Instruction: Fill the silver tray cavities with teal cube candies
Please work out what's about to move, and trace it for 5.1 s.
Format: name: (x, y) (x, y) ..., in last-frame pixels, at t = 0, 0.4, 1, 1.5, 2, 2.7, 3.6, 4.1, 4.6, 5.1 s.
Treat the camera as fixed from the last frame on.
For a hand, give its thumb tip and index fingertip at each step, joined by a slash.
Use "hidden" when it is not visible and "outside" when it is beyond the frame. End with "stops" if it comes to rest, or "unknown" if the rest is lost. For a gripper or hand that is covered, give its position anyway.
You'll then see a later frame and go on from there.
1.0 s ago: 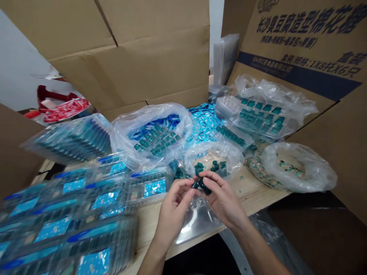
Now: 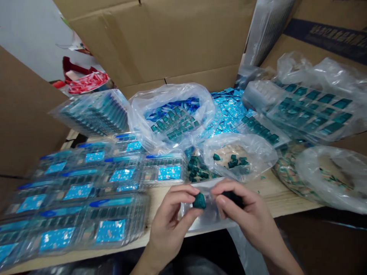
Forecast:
handful of teal cube candies: (233, 199) (220, 215) (230, 208) (223, 209) (220, 224) (233, 207) (236, 213) (226, 220) (251, 211) (239, 206)
teal cube candy: (199, 201) (200, 215) (183, 203) hidden hidden (188, 201) stops
teal cube candy: hidden hidden hidden (214, 204) (204, 220) (197, 198) stops
teal cube candy: hidden hidden hidden hidden hidden hidden (204, 209) (210, 222) (200, 199) (206, 199)
left hand: (198, 209)/(195, 202) (191, 224)/(199, 224) (179, 208)/(184, 201) (187, 210)/(194, 201) (204, 228)/(206, 214) (202, 204)/(198, 192) (207, 211)/(204, 208) (205, 226)/(211, 215) (200, 204)/(201, 199) (212, 206)/(214, 192)
right hand: (214, 193)/(210, 193) (201, 216)/(202, 221) (224, 210)/(218, 194) (215, 209)/(210, 200) (205, 217)/(202, 219) (229, 207)/(224, 193) (220, 214)/(220, 210) (213, 217)/(212, 218) (232, 205)/(231, 198) (236, 206)/(230, 196)

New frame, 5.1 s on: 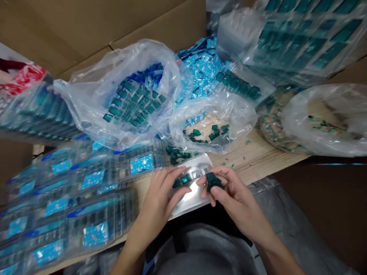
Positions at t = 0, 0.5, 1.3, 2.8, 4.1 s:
handful of teal cube candies: (214, 183) (213, 193) (216, 207) (335, 173) (202, 225)
teal cube candy: hidden (198, 193) (198, 208) (127, 220) (181, 236)
left hand: (189, 187)/(190, 172) (195, 198)/(201, 189) (196, 206)/(199, 204) (141, 214)/(146, 220) (183, 240)/(180, 219)
right hand: (209, 184)/(206, 173) (205, 188)/(199, 186) (218, 191)/(212, 191) (313, 169)/(292, 168) (202, 237)/(167, 239)

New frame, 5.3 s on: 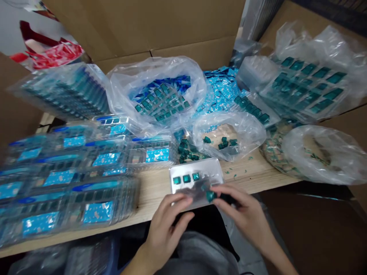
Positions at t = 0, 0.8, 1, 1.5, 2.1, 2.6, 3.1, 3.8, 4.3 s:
handful of teal cube candies: (221, 197) (227, 176) (211, 189) (221, 206) (219, 219) (216, 213) (215, 213) (227, 209) hidden
teal cube candy: (210, 196) (205, 174) stops
teal cube candy: hidden hidden hidden (206, 204) (204, 211) (201, 209) (200, 206) (210, 204) (214, 172)
left hand: (186, 210)/(192, 203) (183, 190)/(191, 186) (201, 198)/(202, 183) (202, 209)/(198, 208) (195, 220)/(203, 210) (197, 216)/(203, 215) (200, 209)/(205, 214) (196, 211)/(201, 206) (188, 203)/(190, 205)
right hand: (210, 196)/(206, 190) (220, 175)/(220, 160) (202, 191)/(208, 179) (206, 207)/(206, 199) (208, 214)/(203, 204) (202, 215)/(201, 205) (203, 212)/(197, 196) (216, 206)/(208, 193) (215, 173)/(207, 169)

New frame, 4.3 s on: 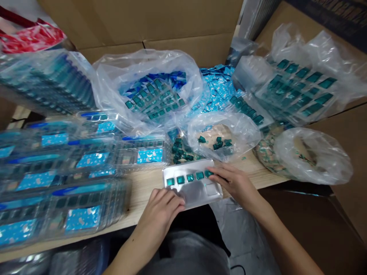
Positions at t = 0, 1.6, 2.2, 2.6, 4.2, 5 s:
silver blister tray: (193, 184) (321, 82) (327, 74) stops
teal cube candy: hidden hidden (256, 170) (205, 207) (190, 215) (155, 194)
right hand: (210, 175)/(202, 170) outside/(366, 65) (261, 170)/(255, 144) (211, 215)/(202, 180) (192, 216)/(195, 220) unknown

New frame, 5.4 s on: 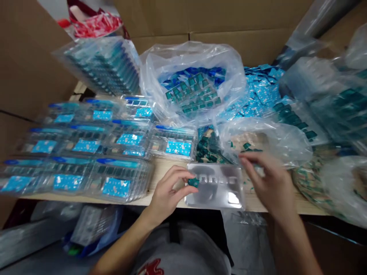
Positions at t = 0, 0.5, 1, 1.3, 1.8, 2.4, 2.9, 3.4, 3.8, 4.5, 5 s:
teal cube candy: (193, 182) (200, 213) (205, 225) (189, 180) (194, 180) (193, 179) (197, 181) stops
handful of teal cube candies: hidden hidden (250, 152) (250, 152) (250, 152) (244, 154) (240, 146) (248, 189) (240, 197) (252, 201) (257, 202)
teal cube candy: hidden hidden hidden hidden hidden hidden hidden (253, 172) (238, 179) (204, 175) (203, 181)
left hand: (198, 189)/(197, 181) (201, 220)/(199, 205) (200, 223)/(202, 202) (188, 185)/(192, 178) (193, 185)/(196, 178) (192, 183)/(194, 176) (174, 184)/(181, 176) (237, 177)/(251, 167) (221, 181)/(230, 176) (204, 177)/(190, 176) (197, 183)/(202, 180)
right hand: (233, 160)/(229, 157) (205, 210)/(195, 208) (232, 223)/(215, 218) (278, 193)/(274, 186) (209, 150)/(205, 154) (242, 150)/(240, 144) (239, 149)/(235, 143) (249, 175)/(236, 162) (233, 184)/(225, 170) (250, 193)/(242, 188) (256, 191)/(252, 185)

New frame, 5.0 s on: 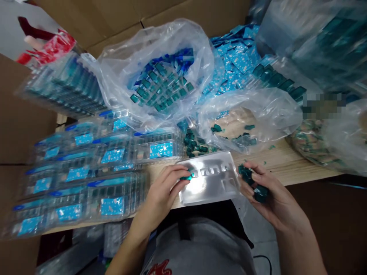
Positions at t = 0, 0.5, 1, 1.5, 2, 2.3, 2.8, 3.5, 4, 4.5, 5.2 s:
handful of teal cube candies: (252, 183) (246, 186) (242, 188) (225, 193) (226, 202) (232, 199) (247, 188) (230, 196) (261, 189) (258, 186) (263, 213)
teal cube candy: hidden hidden hidden (215, 179) (202, 186) (197, 181) (204, 172) stops
teal cube candy: hidden hidden hidden hidden hidden hidden hidden (219, 198) (211, 172) (220, 170) (225, 174)
left hand: (185, 180)/(190, 174) (193, 178)/(196, 171) (192, 177)/(193, 172) (200, 184)/(205, 173) (201, 195)/(205, 181) (198, 185)/(198, 179) (210, 176)/(207, 170) (214, 201)/(220, 193) (210, 173)/(217, 169) (216, 178)/(222, 171) (234, 206)/(249, 202)
right hand: (246, 173)/(244, 166) (243, 175)/(238, 169) (240, 177)/(234, 171) (222, 187)/(215, 173) (216, 185)/(209, 182) (225, 184)/(216, 183) (242, 180)/(232, 168) (220, 199)/(223, 192) (246, 182)/(243, 176) (248, 182)/(241, 172) (233, 212)/(239, 195)

